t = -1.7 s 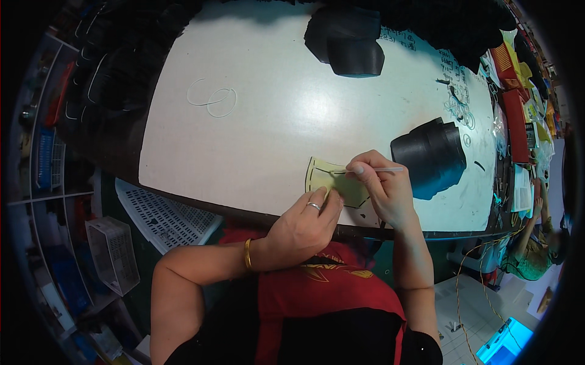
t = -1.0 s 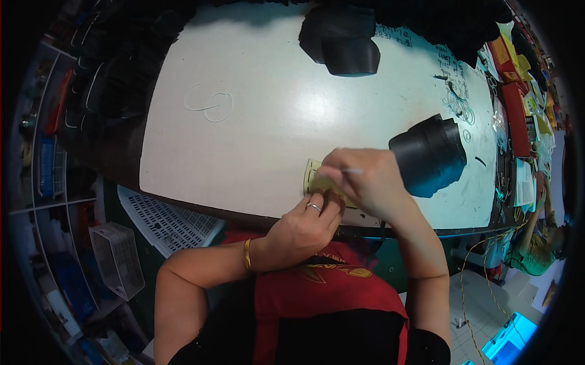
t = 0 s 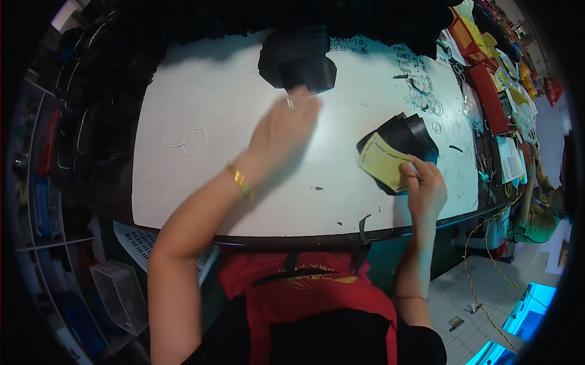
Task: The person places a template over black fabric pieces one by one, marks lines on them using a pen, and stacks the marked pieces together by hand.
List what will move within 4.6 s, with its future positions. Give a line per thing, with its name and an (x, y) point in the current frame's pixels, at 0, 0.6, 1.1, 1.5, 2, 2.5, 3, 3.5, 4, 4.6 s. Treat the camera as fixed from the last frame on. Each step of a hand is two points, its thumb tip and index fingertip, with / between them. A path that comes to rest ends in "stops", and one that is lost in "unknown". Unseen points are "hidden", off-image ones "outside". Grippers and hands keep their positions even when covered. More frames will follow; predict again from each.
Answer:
yellow template: (385, 162) (316, 193) (313, 191) (314, 190) (304, 195) (314, 190) (413, 140) (321, 194) (316, 193) (290, 185)
silver marking pen: (412, 172) (353, 191) (356, 165) (377, 165) (316, 179) (383, 192) (442, 152) (355, 180) (361, 172) (306, 186)
black fabric piece: (384, 185) (403, 143) (403, 143) (403, 143) (403, 143) (403, 143) hidden hidden hidden hidden
black fabric piece: (307, 75) (284, 182) (323, 207) hidden hidden hidden (394, 158) (397, 148) stops
black fabric piece: hidden (307, 76) (307, 76) (307, 76) (307, 76) (307, 76) (308, 73) (289, 184) (304, 176) hidden
left hand: (307, 135)/(317, 120) (295, 217)/(296, 209) (293, 221)/(306, 202) (309, 228)/(321, 205) (320, 231)/(325, 210) (314, 222)/(324, 204) (312, 115)/(315, 100) (297, 220)/(303, 212) (297, 223)/(313, 203) (322, 236)/(328, 212)
right hand: (400, 167)/(404, 163) (334, 181)/(337, 175) (339, 179)/(344, 165) (351, 159)/(356, 159) (304, 175)/(315, 173) (350, 188)/(353, 188) (436, 150)/(435, 147) (340, 178)/(342, 169) (346, 184)/(350, 170) (289, 194)/(300, 190)

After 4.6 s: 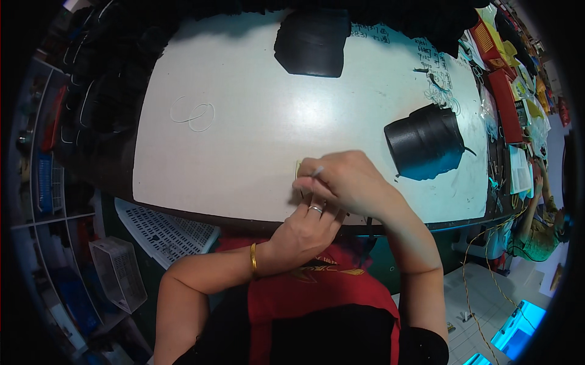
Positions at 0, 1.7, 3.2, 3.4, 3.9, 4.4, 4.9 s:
yellow template: (299, 170) (415, 142) (325, 184) (322, 186) (322, 186) (319, 185) (316, 184)
silver marking pen: (316, 172) (440, 152) (367, 177) (359, 176) (365, 170) (358, 160) (323, 160)
black fabric piece: hidden (413, 166) (439, 135) stops
left hand: (328, 226)/(337, 202) (387, 177)/(401, 157) (301, 209)/(306, 203) (299, 210)/(305, 201) (298, 209)/(313, 193) (321, 225)/(332, 200) (332, 228)/(338, 204)
right hand: (299, 179)/(310, 177) (431, 146)/(435, 141) (349, 176)/(345, 168) (345, 180)/(341, 170) (350, 184)/(351, 166) (332, 167)/(344, 171) (301, 159)/(308, 154)

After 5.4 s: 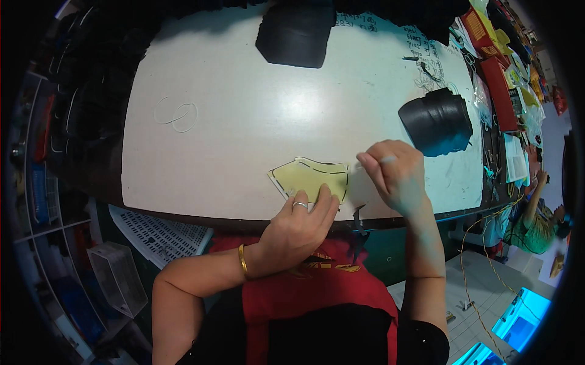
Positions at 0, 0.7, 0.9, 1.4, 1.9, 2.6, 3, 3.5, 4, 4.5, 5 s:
yellow template: (311, 181) (331, 163) (419, 134) (414, 127) (315, 184) (309, 188) (311, 190) (282, 175) (277, 176) (306, 190) (309, 189)
silver marking pen: (380, 162) (360, 168) (439, 145) (402, 158) (352, 175) (352, 169) (377, 170) (295, 181) (288, 189) (332, 165) (371, 227)
stack of black fabric pieces: (295, 35) (295, 35) (300, 41) (302, 85) (290, 83) stops
black fabric piece: hidden hidden (401, 130) (429, 128) stops
black fabric piece: hidden hidden hidden (299, 128) (313, 210) (321, 212) hidden hidden hidden hidden hidden
left hand: (318, 217)/(330, 194) (311, 181)/(324, 174) (315, 33)/(318, 21) (303, 87)/(296, 56) (290, 212)/(293, 203) (286, 215)/(305, 198) (305, 229)/(318, 208) (313, 240)/(327, 214) (314, 237)/(323, 214) (316, 235)/(325, 214) (311, 228)/(322, 209)
right hand: (349, 165)/(361, 166) (363, 166)/(365, 157) (435, 147)/(437, 143) (435, 143)/(430, 140) (338, 172)/(335, 165) (339, 186)/(341, 166) (350, 166)/(353, 168) (277, 189)/(292, 181) (274, 200)/(288, 190) (317, 167)/(326, 168) (344, 214)/(350, 215)

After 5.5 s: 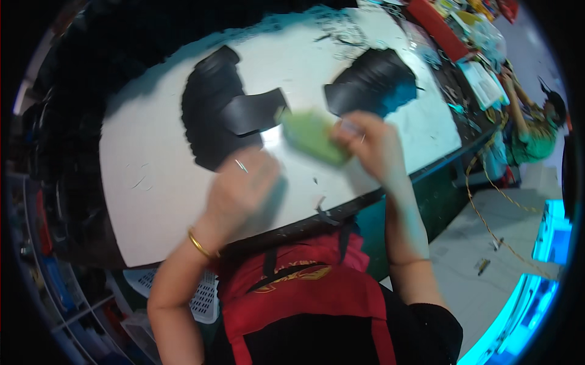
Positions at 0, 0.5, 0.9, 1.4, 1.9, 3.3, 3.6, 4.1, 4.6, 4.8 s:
yellow template: (314, 137) (331, 115) (277, 197) (275, 198) (275, 198) (276, 198) (351, 114) (274, 194) stops
silver marking pen: (352, 130) (326, 155) (305, 176) (299, 172) (325, 153) (290, 174) (384, 110) (298, 177) (316, 172) (330, 144)
black fabric piece: (255, 111) (283, 181) (278, 218) (284, 216) hidden hidden (328, 133) (312, 115) stops
black fabric piece: (224, 149) (224, 149) (224, 149) (224, 149) (224, 149) (224, 149) (226, 149) (278, 214) (275, 174) hidden
left hand: (267, 178)/(277, 163) (260, 192)/(271, 176) (263, 227)/(261, 219) (259, 230)/(267, 211) (286, 238)/(290, 212) (283, 227)/(288, 214) (249, 188)/(246, 171) (262, 220)/(261, 213) (259, 226)/(265, 204) (268, 228)/(277, 204)
right hand: (333, 140)/(332, 135) (359, 118)/(354, 113) (290, 182)/(287, 176) (296, 179)/(290, 167) (296, 162)/(305, 155) (295, 176)/(298, 167) (370, 111)/(369, 109) (286, 178)/(284, 172) (305, 176)/(301, 159) (309, 147)/(311, 139)

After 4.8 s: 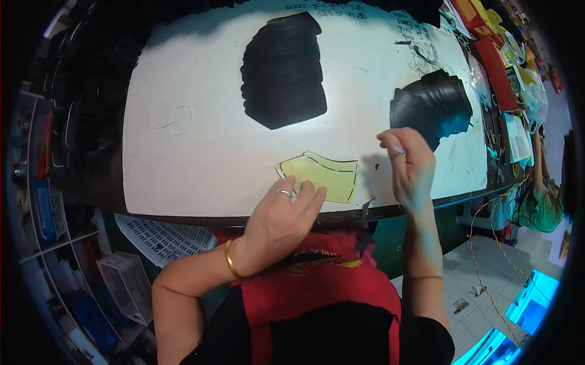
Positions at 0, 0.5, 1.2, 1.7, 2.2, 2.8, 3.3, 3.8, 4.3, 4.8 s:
yellow template: (318, 177) (308, 177) (319, 176) (356, 153) (324, 174) (317, 172) (298, 167) (298, 182) (314, 173) (319, 172)
silver marking pen: (395, 148) (306, 152) (371, 222) (399, 158) (359, 166) (361, 152) (325, 165) (289, 172) (345, 154) (374, 152)
black fabric piece: hidden hidden hidden (349, 178) (419, 126) stops
black fabric piece: (286, 109) (286, 109) (286, 109) (286, 109) (321, 195) (332, 195) hidden hidden hidden hidden
left hand: (304, 210)/(322, 188) (322, 217)/(330, 193) (320, 207)/(336, 183) (315, 179)/(326, 160) (301, 198)/(305, 189) (299, 202)/(316, 179) (324, 219)/(334, 191) (325, 223)/(333, 195) (322, 216)/(337, 193) (320, 207)/(335, 191)
right hand: (375, 143)/(378, 137) (286, 147)/(294, 142) (352, 202)/(364, 203) (383, 158)/(380, 152) (344, 162)/(342, 158) (349, 166)/(350, 153) (308, 159)/(318, 162) (281, 173)/(292, 166) (332, 150)/(341, 151) (369, 163)/(371, 161)

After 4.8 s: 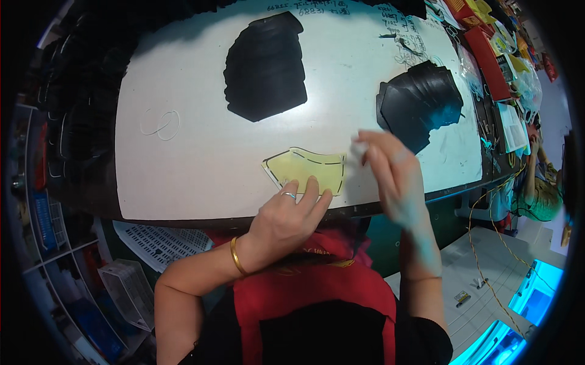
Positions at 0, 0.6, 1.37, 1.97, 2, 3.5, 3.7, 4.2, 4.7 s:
yellow template: (305, 172) (389, 117) (303, 171) (280, 180) (279, 174) (303, 170) (306, 170) (322, 165) (304, 178)
silver marking pen: (358, 149) (427, 134) (350, 145) (270, 157) (265, 155) (340, 128) (334, 156) (363, 156) (333, 169)
black fabric piece: (267, 101) (307, 162) (315, 193) hidden hidden (313, 151) (338, 142) (399, 121) (399, 121)
black fabric piece: hidden (266, 94) (266, 94) (266, 94) (266, 94) (266, 94) (266, 94) (301, 185) (310, 201)
left hand: (308, 206)/(322, 190) (285, 185)/(293, 168) (282, 199)/(295, 177) (313, 219)/(323, 192) (313, 218)/(322, 191) (302, 202)/(316, 184) (300, 193)/(311, 180) (289, 200)/(294, 188) (284, 199)/(291, 188)
right hand: (354, 160)/(356, 158) (414, 128)/(407, 123) (335, 158)/(336, 141) (268, 171)/(282, 167) (264, 163)/(277, 158) (339, 136)/(338, 130) (338, 153)/(340, 146) (347, 153)/(344, 149) (324, 165)/(325, 158)

